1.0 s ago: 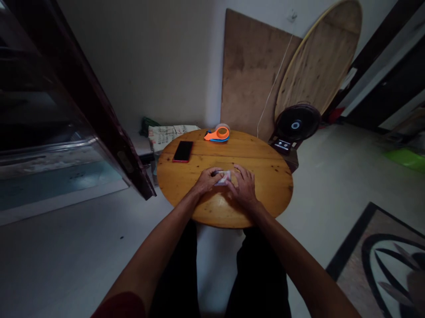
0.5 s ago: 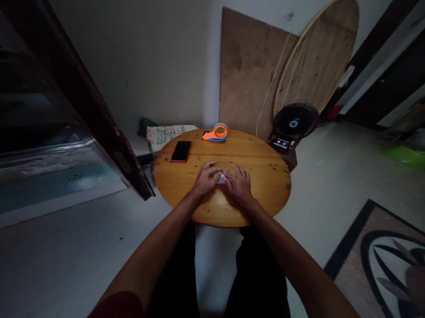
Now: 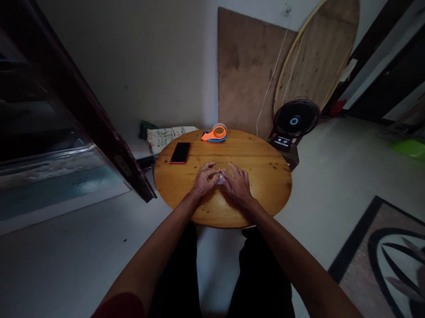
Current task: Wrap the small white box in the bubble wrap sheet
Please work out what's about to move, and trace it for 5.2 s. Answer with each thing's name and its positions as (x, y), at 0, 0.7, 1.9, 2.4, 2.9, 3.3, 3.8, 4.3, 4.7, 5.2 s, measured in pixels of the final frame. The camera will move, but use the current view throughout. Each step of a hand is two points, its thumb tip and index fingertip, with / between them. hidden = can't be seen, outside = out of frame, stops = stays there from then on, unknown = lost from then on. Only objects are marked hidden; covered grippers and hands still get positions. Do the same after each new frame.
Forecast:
right hand: (224, 179)/(222, 170) (230, 175)/(228, 170) (226, 178)/(223, 169) (233, 174)/(229, 171) (221, 163)/(222, 161) (221, 161)/(220, 163) (223, 166)/(222, 168) (223, 172)/(221, 172) (224, 173)/(221, 174) (225, 166)/(223, 162)

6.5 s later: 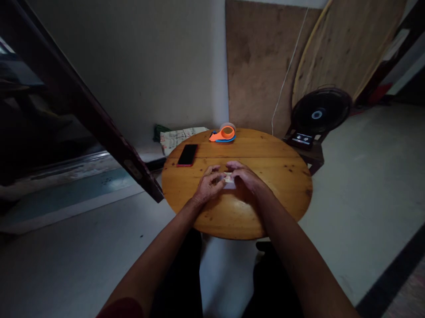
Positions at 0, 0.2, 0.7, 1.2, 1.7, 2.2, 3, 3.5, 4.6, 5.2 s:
left hand: (224, 180)/(226, 176) (223, 181)/(225, 176) (224, 181)/(226, 176) (222, 181)/(222, 166) (207, 175)/(210, 165) (209, 176)/(213, 171) (222, 177)/(220, 173) (228, 187)/(224, 177) (222, 177)/(226, 178) (223, 180)/(221, 166)
right hand: (231, 175)/(225, 165) (230, 173)/(226, 164) (231, 174)/(226, 165) (234, 170)/(230, 163) (234, 171)/(231, 166) (230, 178)/(228, 170) (228, 166)/(229, 166) (238, 160)/(237, 159) (237, 164)/(238, 158) (234, 168)/(233, 167)

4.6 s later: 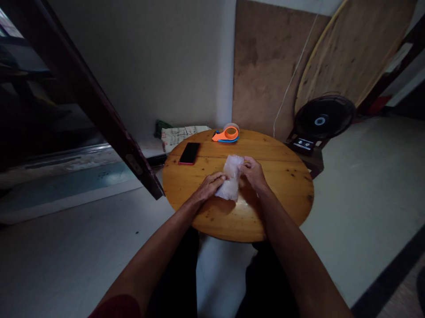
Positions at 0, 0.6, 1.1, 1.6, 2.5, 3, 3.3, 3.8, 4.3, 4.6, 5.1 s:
bubble wrap sheet: (230, 178) (228, 177) (231, 174) (224, 170) (227, 172) (228, 173) (224, 181) (225, 185) (224, 184) (224, 184) (216, 181)
left hand: (225, 178)/(229, 179) (226, 181)/(224, 166) (226, 180)/(223, 168) unknown
right hand: (240, 166)/(242, 160) (238, 169)/(236, 169) (246, 168)/(244, 164) (249, 168)/(246, 167) (248, 167)/(246, 164) (248, 167)/(246, 165) (248, 167)/(246, 165) (248, 168)/(245, 165) (249, 167)/(248, 163) (251, 166)/(250, 161) (227, 184)/(216, 173)

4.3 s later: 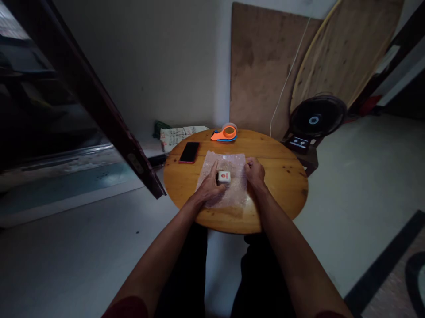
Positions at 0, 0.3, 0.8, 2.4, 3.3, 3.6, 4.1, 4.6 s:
small white box: (224, 178) (224, 178) (223, 177) (265, 176) stops
bubble wrap sheet: (224, 181) (223, 180) (215, 178) (216, 173) (222, 181) stops
left hand: (226, 186)/(216, 160) (228, 186)/(217, 160) (228, 187)/(218, 161) (234, 194)/(232, 175) (218, 179)/(218, 170) (221, 180)/(219, 170) (213, 174)/(215, 166) (231, 193)/(229, 181)
right hand: (247, 165)/(246, 161) (249, 163)/(248, 159) (226, 181)/(216, 170) (217, 172)/(215, 169) (235, 171)/(236, 167) (236, 171)/(236, 168) (238, 172)/(237, 171) (241, 172)/(238, 170)

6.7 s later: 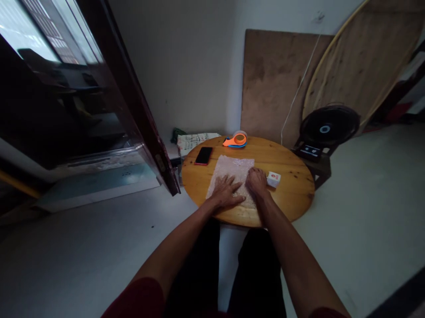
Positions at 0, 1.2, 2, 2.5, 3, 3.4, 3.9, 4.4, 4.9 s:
small white box: (274, 179) (274, 179) (274, 180) (236, 213) (243, 194) (245, 202) (246, 185) (244, 177) (244, 177)
left hand: (245, 200)/(243, 184) (244, 198)/(241, 183) (245, 199)/(242, 185) (238, 201)/(237, 198) (241, 200)/(240, 194) (244, 199)/(240, 192) (245, 199)/(242, 183) stops
right hand: (251, 175)/(250, 173) (250, 174)/(250, 173) (278, 186)/(276, 177) (243, 218)/(233, 205) (248, 195)/(239, 188) (249, 203)/(243, 200) (249, 187)/(243, 179) (245, 178)/(242, 173) (244, 180)/(244, 173)

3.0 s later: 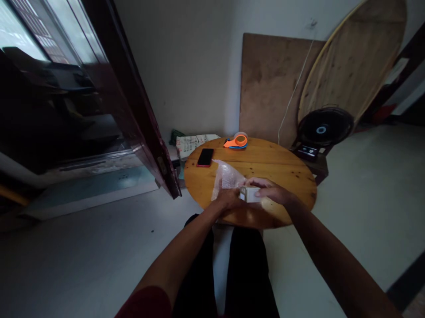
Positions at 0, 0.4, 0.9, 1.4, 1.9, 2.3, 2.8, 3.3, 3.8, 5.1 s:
small white box: (250, 194) (252, 202) (251, 186) (247, 177) (248, 177) (245, 178) (240, 179) stops
bubble wrap sheet: (228, 180) (231, 182) (234, 179) (236, 179) (238, 181) stops
left hand: (246, 201)/(244, 194) (248, 199)/(244, 192) (250, 200)/(246, 184) (249, 200)/(246, 184) (249, 199)/(245, 184) (239, 194)/(229, 176) (239, 195)/(230, 176) (239, 195)/(231, 176) (239, 195)/(231, 176) (230, 199)/(231, 199)
right hand: (255, 195)/(245, 189) (256, 204)/(250, 201) (254, 187)/(247, 179) (249, 179)/(245, 173) (248, 181)/(247, 173) (245, 182)/(244, 174) (241, 185)/(240, 175) stops

